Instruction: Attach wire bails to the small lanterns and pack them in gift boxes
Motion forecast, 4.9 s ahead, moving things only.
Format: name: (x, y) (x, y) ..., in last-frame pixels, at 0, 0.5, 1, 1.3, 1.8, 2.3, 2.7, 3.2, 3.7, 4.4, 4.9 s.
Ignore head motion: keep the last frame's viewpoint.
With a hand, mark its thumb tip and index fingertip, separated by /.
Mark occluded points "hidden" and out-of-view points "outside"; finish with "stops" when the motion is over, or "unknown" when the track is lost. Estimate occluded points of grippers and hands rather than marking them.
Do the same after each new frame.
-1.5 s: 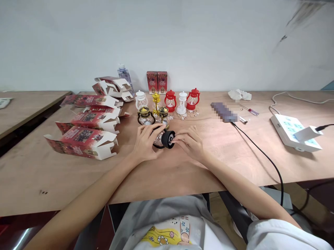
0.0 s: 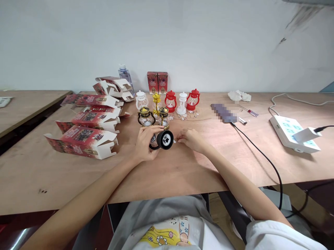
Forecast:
black mini lantern: (162, 140) (163, 141) (163, 140) (163, 141) (164, 141) (162, 139) (162, 139) (162, 139) (167, 145) (166, 144) (164, 142)
left hand: (159, 145)/(164, 132) (159, 146)/(165, 133) (160, 146)/(165, 133) (160, 146)/(165, 134) (161, 146)/(166, 134) (163, 144)/(164, 132) (163, 144)/(164, 132) (162, 144)/(164, 132) (165, 150)/(171, 138) (165, 149)/(170, 137) (162, 148)/(168, 135)
right hand: (180, 140)/(177, 141) (181, 141)/(181, 141) (179, 137)/(181, 138) (176, 136)/(177, 139) (178, 137)/(173, 139) (185, 144)/(183, 145) (186, 145)/(186, 145) (185, 138)/(181, 141) (180, 139)/(175, 146) (179, 143)/(171, 148) (172, 149)/(167, 146)

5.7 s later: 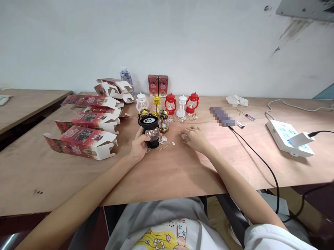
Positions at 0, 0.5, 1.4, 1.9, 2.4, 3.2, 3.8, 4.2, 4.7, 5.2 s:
black mini lantern: (151, 131) (154, 133) (161, 139) (163, 142) (163, 142) (163, 142) (161, 138) (159, 137) (161, 139) (162, 140)
small white battery cover: (184, 136) (181, 136) (175, 134) (168, 143) (168, 143) (166, 143) (164, 138) (160, 136) (161, 139) (163, 140)
left hand: (150, 138)/(156, 123) (164, 136)/(160, 131) (168, 143)/(164, 134) (169, 147)/(167, 137) (168, 146)/(167, 136) (167, 145)/(167, 136) (167, 143)/(163, 135) (165, 141)/(156, 134) (165, 143)/(159, 140) (165, 144)/(161, 144)
right hand: (186, 136)/(181, 134) (182, 134)/(179, 136) (177, 135)/(178, 136) (170, 149)/(168, 150) (174, 146)/(167, 147) (174, 145)/(164, 146) (176, 143)/(170, 134) (174, 143)/(173, 142) stops

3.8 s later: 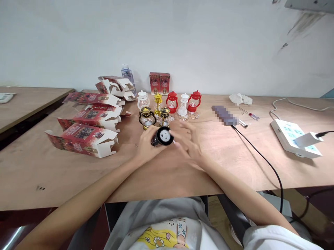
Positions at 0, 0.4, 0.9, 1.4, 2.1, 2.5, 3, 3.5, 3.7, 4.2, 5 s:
small white plastic tab: hidden (174, 142) hidden hidden (176, 136) (179, 136) (174, 139) (174, 142) (173, 142) hidden hidden
left hand: (168, 141)/(164, 133) (166, 140)/(157, 132) (166, 142)/(160, 138) (166, 143)/(162, 142) (165, 144)/(162, 141) (165, 142)/(163, 135) (166, 142)/(166, 134) (166, 143)/(167, 135) (167, 144)/(166, 136) (167, 142)/(164, 133) (167, 142)/(163, 132)
right hand: (177, 141)/(171, 132) (175, 142)/(175, 141) (175, 141)/(175, 143) (175, 141)/(173, 142) (180, 136)/(173, 136) (182, 137)/(178, 134) (179, 142)/(174, 141) (177, 143)/(173, 146) (177, 143)/(172, 147) (175, 143)/(173, 141) (168, 149)/(172, 136)

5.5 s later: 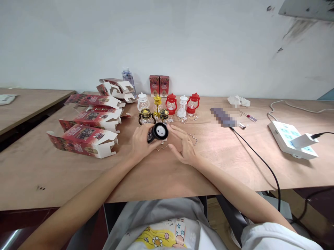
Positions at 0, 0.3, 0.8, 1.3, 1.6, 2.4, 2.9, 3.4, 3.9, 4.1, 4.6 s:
black mini lantern: (158, 133) (147, 128) (152, 126) (152, 127) (158, 132) (161, 133) (161, 133) (161, 133) (161, 133) (160, 131) (157, 131)
thin wire bail: (194, 138) (190, 138) (184, 137) (177, 137) (180, 137) (183, 139) (183, 137) (182, 137) (181, 135) stops
left hand: (162, 137)/(156, 128) (150, 125)/(144, 123) (147, 120)/(148, 118) (147, 122)/(151, 120) (154, 126)/(157, 125) (157, 129)/(160, 126) (157, 129)/(161, 127) (156, 129)/(161, 127) (156, 129)/(160, 126) (155, 128)/(158, 126) (152, 128)/(154, 124)
right hand: (172, 143)/(170, 129) (183, 141)/(180, 134) (189, 144)/(179, 140) (180, 140)/(173, 138) (179, 139)/(176, 137) (180, 139)/(179, 139) (180, 138)/(184, 137) (180, 138)/(184, 137) (180, 134)/(180, 131) (180, 133)/(179, 129) (178, 132)/(176, 130)

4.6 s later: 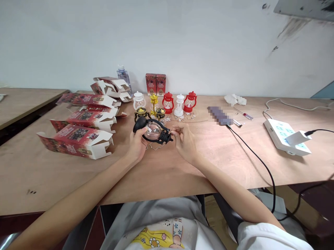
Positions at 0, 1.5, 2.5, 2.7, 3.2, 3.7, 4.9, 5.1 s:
right hand: (174, 131)/(172, 130) (173, 128)/(180, 146) (177, 128)/(179, 147) (177, 129)/(179, 147) (178, 129)/(178, 147) (179, 127)/(180, 145) stops

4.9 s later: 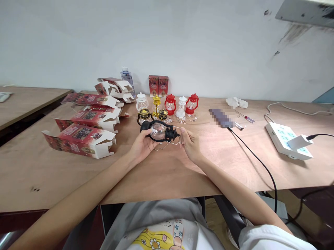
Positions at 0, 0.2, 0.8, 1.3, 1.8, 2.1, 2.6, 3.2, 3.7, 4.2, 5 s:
black mini lantern: (159, 131) (159, 132) (160, 134) (159, 133) (156, 132) (154, 129) (163, 132) (191, 129) (192, 130) (195, 127) (195, 127)
open red gift box: (82, 140) (82, 140) (82, 140) (82, 140) (82, 140) (82, 140) (82, 140) (82, 140) (83, 141) (96, 132) (159, 144)
left hand: (153, 129)/(158, 125) (152, 130)/(158, 126) (152, 130)/(158, 127) (152, 130)/(157, 127) (148, 128)/(152, 123) (147, 127)/(150, 120) (155, 129)/(160, 125) (161, 147)/(163, 140) (97, 147)/(105, 131) (116, 147)/(110, 121) (156, 146)/(163, 138)
right hand: (182, 128)/(183, 145) (182, 127)/(183, 144) (181, 128)/(182, 146) (181, 128)/(183, 146) (179, 128)/(183, 144) (177, 137)/(176, 145) (171, 137)/(174, 124) (192, 121)/(199, 117) (193, 125)/(196, 119) (184, 137)/(187, 127) (168, 148)/(171, 140)

